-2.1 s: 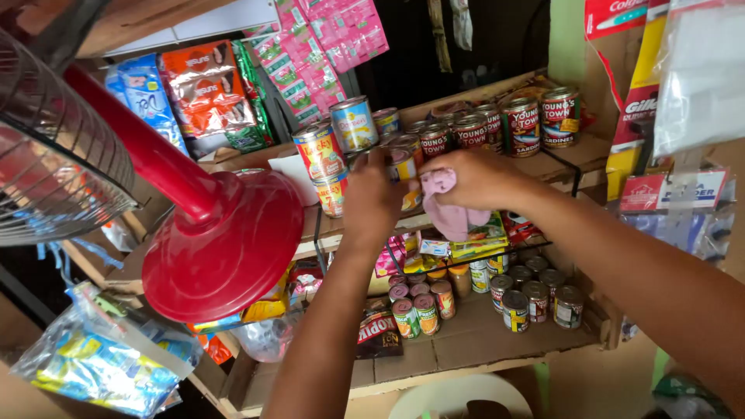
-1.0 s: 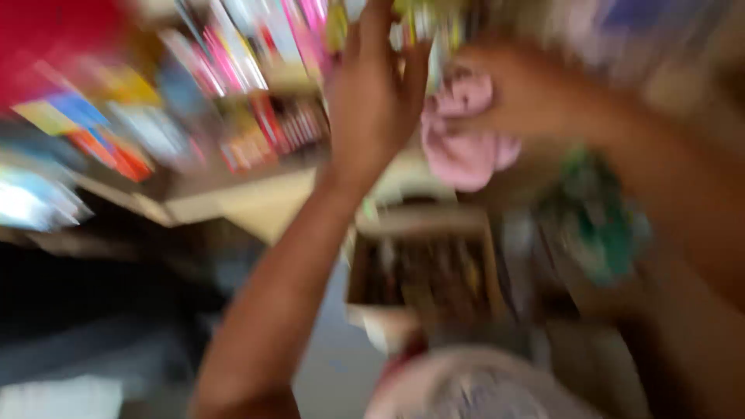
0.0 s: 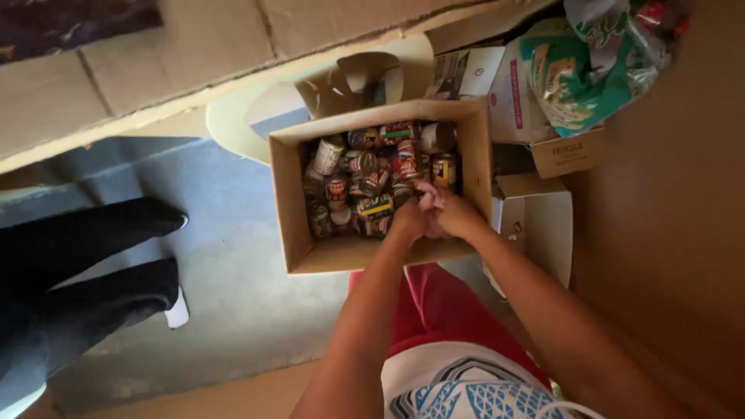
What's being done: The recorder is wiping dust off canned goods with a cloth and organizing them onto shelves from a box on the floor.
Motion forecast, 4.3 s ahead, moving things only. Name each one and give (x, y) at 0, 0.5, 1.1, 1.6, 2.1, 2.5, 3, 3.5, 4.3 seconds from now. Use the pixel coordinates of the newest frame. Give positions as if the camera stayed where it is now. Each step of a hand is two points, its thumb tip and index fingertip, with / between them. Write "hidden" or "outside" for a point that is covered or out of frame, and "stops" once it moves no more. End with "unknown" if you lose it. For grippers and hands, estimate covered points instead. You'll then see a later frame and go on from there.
pink cloth: (432, 212) (431, 203) (471, 176) (643, 222) (648, 180) (574, 173) (557, 207) (558, 190) (445, 124)
red Young's Town sardine can: hidden hidden hidden (544, 262) (563, 253) (622, 186) (599, 181) (578, 222) outside
left hand: (428, 209)/(417, 200) (427, 202)/(418, 194) (427, 181)/(458, 170) (493, 181)/(542, 205) (528, 169)/(550, 172) (557, 143)/(577, 101) (534, 136)/(567, 125) (506, 149)/(525, 139) (419, 43)/outside
right hand: (431, 210)/(421, 187) (432, 198)/(423, 190) (468, 191)/(472, 143) (649, 255)/(640, 164) (673, 199)/(671, 133) (580, 207)/(623, 130) (574, 198)/(555, 158) (555, 201)/(599, 145) (454, 125)/(446, 54)

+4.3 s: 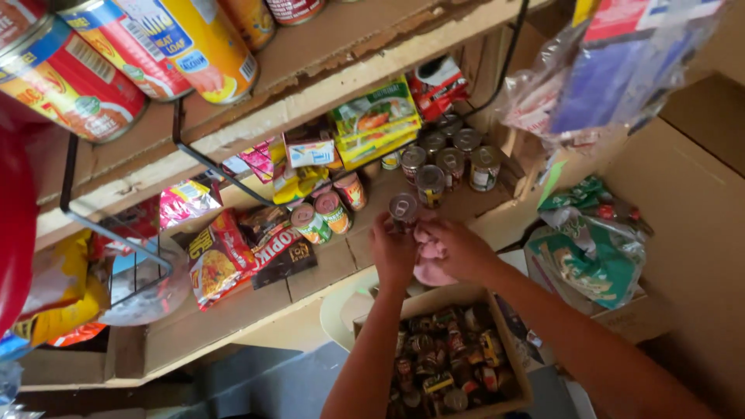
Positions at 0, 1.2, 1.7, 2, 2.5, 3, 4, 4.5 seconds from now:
pink cloth: (432, 256) (431, 247) (415, 247) (414, 256) (408, 239) (443, 280) (443, 331) (443, 332)
red Young's Town sardine can: (403, 213) (387, 170) stops
small yellow-label can: (431, 185) (417, 187) (378, 188) (378, 194) (366, 185) stops
left hand: (412, 228)/(386, 214) (415, 212)/(407, 190) (387, 212)/(380, 198) (393, 212)/(378, 195) (390, 214)/(383, 198) (432, 265)/(433, 260) (443, 347)/(438, 343) (428, 313)/(429, 311)
right hand: (436, 256)/(420, 228) (428, 242)/(421, 208) (403, 240)/(392, 195) (400, 238)/(392, 196) (400, 238)/(394, 206) (438, 288)/(429, 259) (439, 341)/(434, 318) (437, 335)/(436, 318)

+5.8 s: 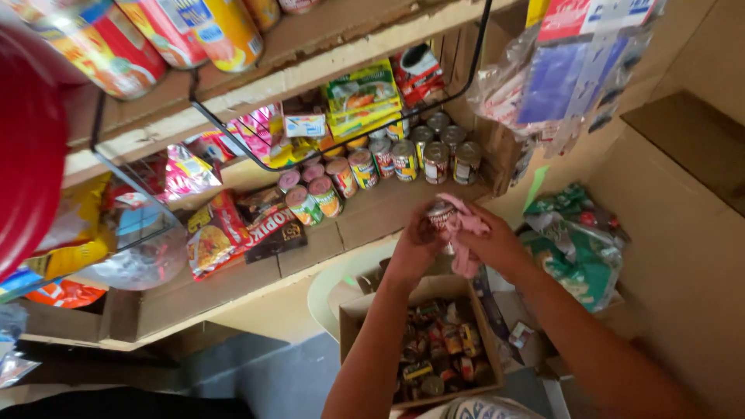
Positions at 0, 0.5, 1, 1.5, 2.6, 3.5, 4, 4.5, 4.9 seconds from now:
pink cloth: (466, 233) (436, 230) (421, 222) (411, 213) (455, 354) (426, 298) (460, 262) (473, 249) (446, 252)
red sardine can: (442, 218) (405, 191) (387, 175) (390, 162) stops
red and green sardine can: hidden hidden hidden hidden hidden hidden (439, 235) (437, 216) (420, 221)
left hand: (439, 240)/(430, 205) (418, 215)/(398, 184) (400, 200)/(388, 199) (408, 205)/(395, 191) (434, 364)/(430, 364) (420, 306)/(426, 309) (425, 239)/(442, 235) (437, 227)/(425, 215) (432, 222)/(425, 209)
right hand: (459, 234)/(458, 209) (431, 231)/(427, 213) (413, 222)/(407, 208) (408, 218)/(403, 199) (445, 351)/(435, 352) (424, 298)/(415, 285) (463, 271)/(459, 230) (477, 259)/(466, 218) (450, 259)/(448, 231)

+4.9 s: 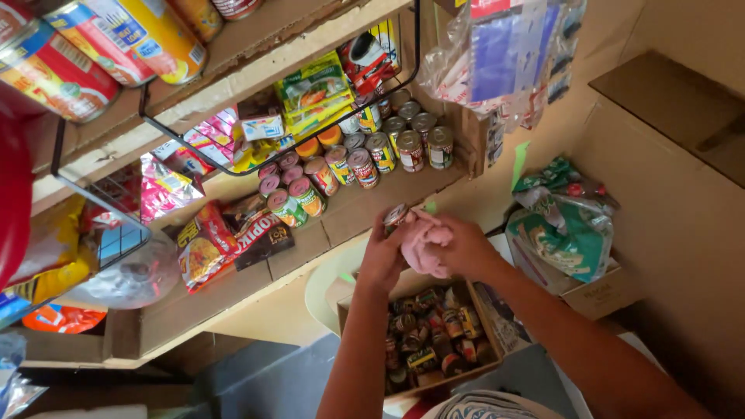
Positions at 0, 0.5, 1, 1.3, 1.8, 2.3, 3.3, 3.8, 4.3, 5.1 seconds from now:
pink cloth: (425, 244) (435, 240) (425, 217) (417, 216) (416, 211) (420, 211) (420, 166) (415, 144) (430, 137) (431, 292)
red sardine can: (363, 168) (363, 168) (363, 168) (363, 168) (367, 171) (374, 171) (368, 136) hidden hidden hidden
red and green sardine can: (397, 218) (397, 208) (386, 181) (385, 172) (384, 163) (392, 164) (395, 117) hidden hidden hidden
left hand: (407, 217)/(401, 206) (415, 223)/(412, 193) (412, 204)/(389, 175) (393, 201)/(358, 190) (400, 194)/(357, 175) (407, 197)/(368, 175) (389, 162)/(368, 139) (389, 140)/(378, 128) (392, 138)/(381, 128) (395, 301)/(391, 296)
right hand: (428, 251)/(426, 225) (429, 244)/(422, 217) (418, 224)/(423, 203) (412, 220)/(416, 201) (410, 213)/(414, 200) (416, 212)/(419, 198) (414, 165)/(421, 136) (405, 134)/(412, 111) (420, 147)/(427, 119) (421, 293)/(419, 275)

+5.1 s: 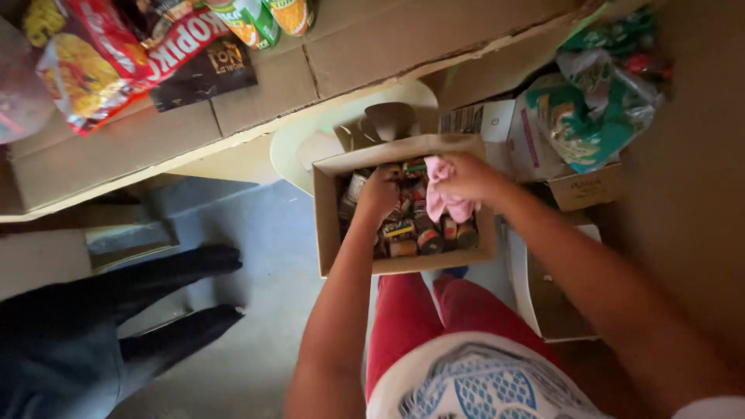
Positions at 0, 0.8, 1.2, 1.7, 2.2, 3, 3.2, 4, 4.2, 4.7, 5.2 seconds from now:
pink cloth: (446, 192) (406, 196) (443, 179) (464, 269) (549, 213) (463, 125) (460, 120) (459, 106) (471, 176) (430, 213) (409, 195)
green-label sardine can: hidden hidden (426, 177) (420, 159) (475, 173) (422, 23) (422, 9) outside stops
left hand: (393, 185)/(388, 176) (387, 206)/(386, 177) (449, 207)/(416, 148) (467, 190)/(464, 145) (481, 181)/(456, 155) (442, 45)/(403, 16) (429, 49)/(406, 1) (403, 100)/(412, 84) (406, 171)/(415, 167) (388, 221)/(391, 211) (398, 213)/(394, 212)
right hand: (433, 191)/(436, 166) (398, 195)/(391, 176) (428, 169)/(431, 161) (504, 233)/(504, 194) (549, 199)/(581, 178) (447, 115)/(453, 34) (435, 101)/(454, 8) (464, 69)/(453, 60) (476, 147)/(454, 139) (432, 210)/(430, 193) (408, 219)/(398, 196)

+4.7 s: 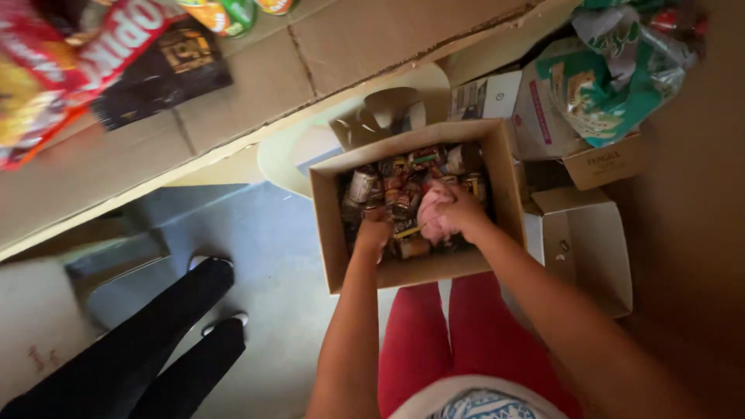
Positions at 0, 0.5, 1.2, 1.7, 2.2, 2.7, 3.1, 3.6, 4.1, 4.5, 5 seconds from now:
pink cloth: (435, 211) (411, 191) (449, 213) (486, 249) (558, 203) (593, 69) (588, 32) (581, 8) outside (580, 27) outside
red pull-tab sardine can: hidden hidden (424, 235) (442, 201) (533, 149) (493, 2) outside outside outside outside outside
left hand: (389, 220)/(392, 209) (400, 209)/(395, 207) (416, 221)/(422, 212) (476, 221)/(441, 175) (537, 185)/(548, 100) (509, 41)/outside (532, 14)/outside (521, 15)/outside (538, 14)/outside (525, 29)/outside outside
right hand: (437, 208)/(435, 189) (411, 217)/(400, 193) (439, 215)/(437, 194) (484, 238)/(480, 205) (539, 204)/(575, 126) (570, 76)/outside (557, 58)/outside (561, 37)/outside (572, 10)/outside (558, 32)/outside outside

